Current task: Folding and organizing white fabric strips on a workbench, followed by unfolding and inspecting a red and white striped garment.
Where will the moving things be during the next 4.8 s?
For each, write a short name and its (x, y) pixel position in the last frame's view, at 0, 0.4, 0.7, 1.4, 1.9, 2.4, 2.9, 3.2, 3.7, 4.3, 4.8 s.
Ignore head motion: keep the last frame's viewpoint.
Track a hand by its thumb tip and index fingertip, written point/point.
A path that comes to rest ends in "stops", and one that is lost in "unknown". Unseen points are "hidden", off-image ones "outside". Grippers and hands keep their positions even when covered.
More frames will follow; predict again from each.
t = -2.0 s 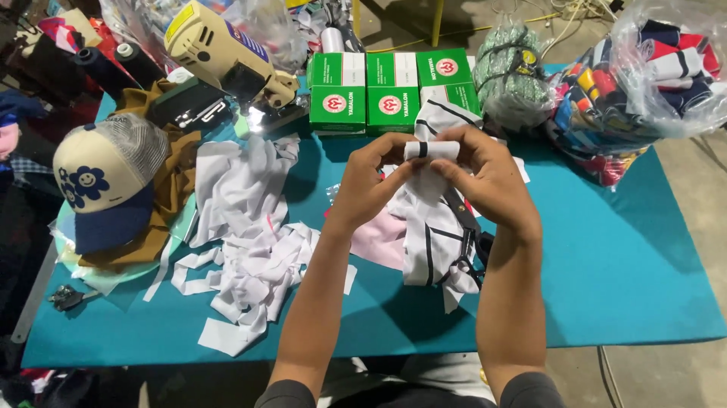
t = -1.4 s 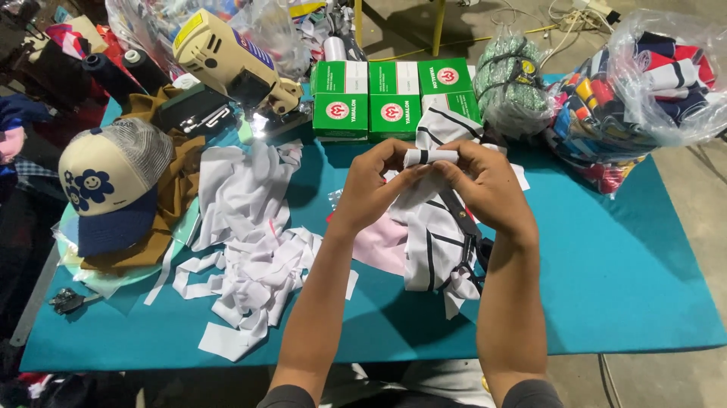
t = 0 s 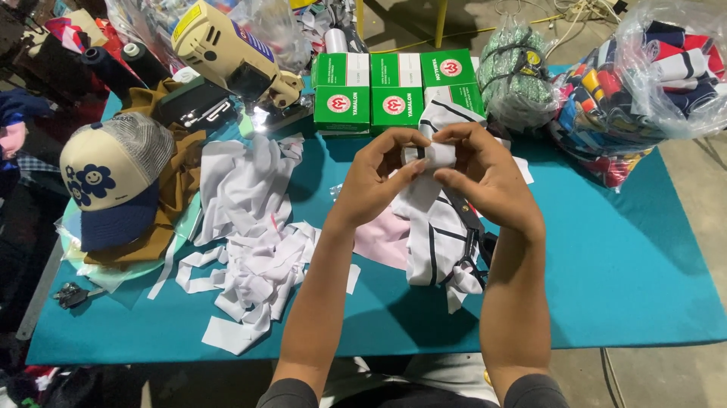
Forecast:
left hand: (422, 164)/(427, 140) (421, 156)/(425, 141) (417, 157)/(425, 142) (420, 159)/(427, 143) (408, 140)/(424, 145) (421, 162)/(426, 145) (421, 164)/(436, 146) (418, 163)/(438, 147) (415, 151)/(429, 142) (423, 163)/(424, 144) (421, 158)/(421, 133)
right hand: (436, 173)/(436, 139) (444, 150)/(435, 143) (442, 158)/(438, 139) (442, 160)/(439, 141) (445, 170)/(438, 148) (437, 179)/(440, 133) (448, 150)/(443, 131) (438, 158)/(441, 137) (438, 171)/(442, 149) (444, 167)/(445, 142) (441, 157)/(442, 130)

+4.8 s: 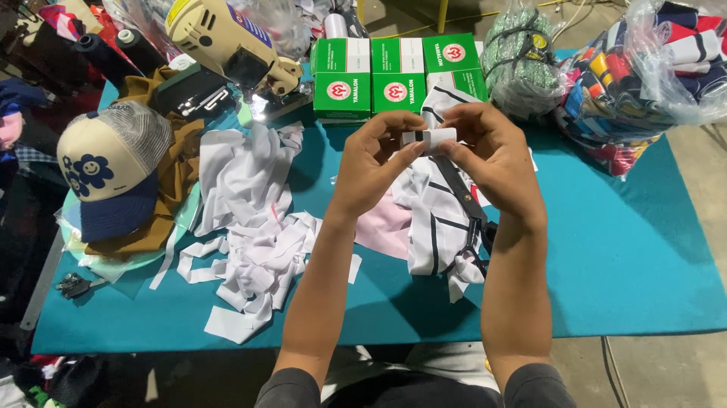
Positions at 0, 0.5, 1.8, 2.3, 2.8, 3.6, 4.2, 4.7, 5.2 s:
rolled white fabric strip with black stripe: (428, 138) (429, 140) hidden hidden hidden (719, 55) stops
black scissors: (474, 211) (474, 211) (474, 211) (474, 211) (474, 211) (473, 195) (507, 197) (518, 268) (518, 268)
white fabric with black stripes: (437, 196) (437, 196) (437, 196) (437, 196) (437, 196) (448, 185) (391, 168) (391, 170) (399, 166)
left hand: (423, 145)/(424, 119) (424, 150)/(428, 129) (438, 190)/(443, 169) (434, 190)/(440, 167) (423, 183)/(413, 162) (417, 189)/(406, 179) (332, 153)/(348, 145) (332, 157)/(338, 151) (340, 177)/(327, 161)
right hand: (445, 144)/(446, 116) (434, 150)/(435, 129) unknown

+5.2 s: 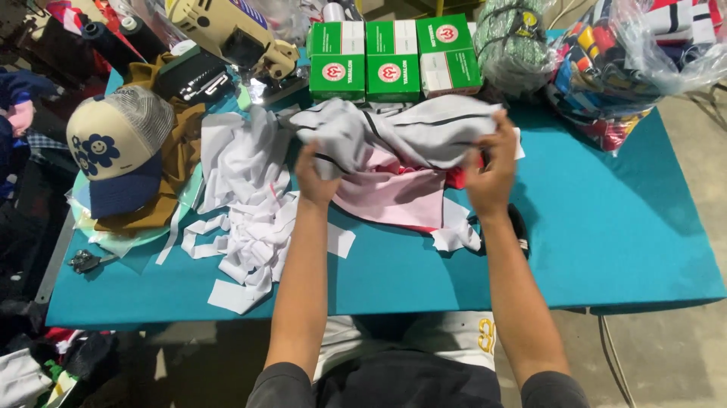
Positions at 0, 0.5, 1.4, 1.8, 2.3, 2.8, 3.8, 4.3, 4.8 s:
white fabric with black stripes: (389, 135) (365, 128) (312, 150) stops
red and white striped garment with pink reverse: (400, 194) (427, 161) (459, 147) (494, 89) (513, 83) (517, 85) (520, 122) (555, 140) (384, 150)
left hand: (336, 155)/(323, 138) (306, 131)/(304, 128) (391, 169)/(374, 136) (351, 47)/(342, 25) (339, 62)/outside (338, 95)/(337, 65) (319, 150)/(310, 131) (399, 211)/(389, 220) (277, 139)/(308, 124)
right hand: (473, 152)/(491, 127) (506, 146)/(478, 142) (495, 116)/(535, 70) (646, 55)/(656, 28) unknown

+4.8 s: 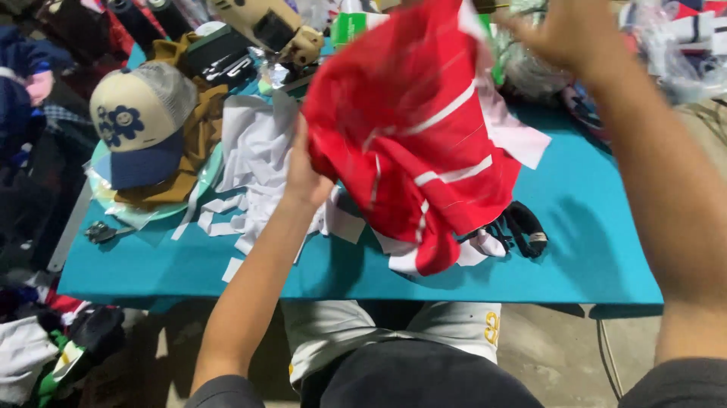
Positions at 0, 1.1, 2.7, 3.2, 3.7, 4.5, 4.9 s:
red and white striped garment with pink reverse: (415, 136) (438, 132) (435, 161) (437, 144) (492, 18) (443, 140) (446, 137)
left hand: (311, 119)/(339, 108) (388, 131)/(406, 147) (386, 198)/(385, 206) (388, 159)/(394, 161) outside (404, 156)/(397, 164) (400, 154)/(394, 155)
right hand: (506, 50)/(513, 10) (472, 213)/(472, 171) (497, 238)/(478, 219) (498, 154)/(482, 150) (547, 42)/(537, 22) (485, 104)/(512, 100) (488, 65)/(503, 67)

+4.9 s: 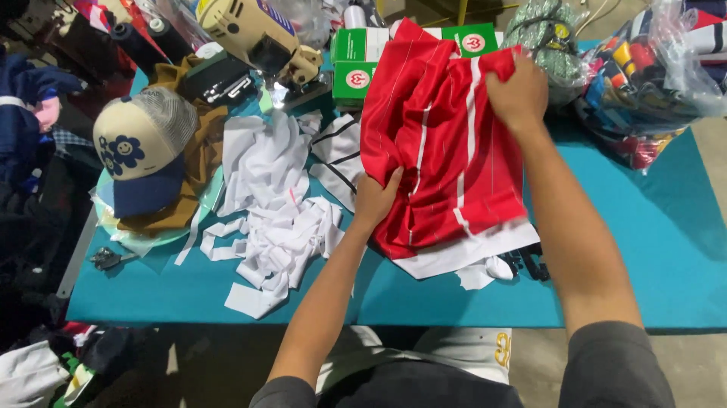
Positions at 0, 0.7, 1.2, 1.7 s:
red and white striped garment with pink reverse: (448, 150) (442, 148) (445, 132) (445, 108)
left hand: (400, 169)/(394, 169) (405, 177)/(392, 160) (389, 170)/(381, 171) (401, 159)/(397, 148)
right hand: (490, 74)/(507, 75) (484, 191)/(510, 192) (532, 177)/(534, 172) (496, 181)/(510, 171)

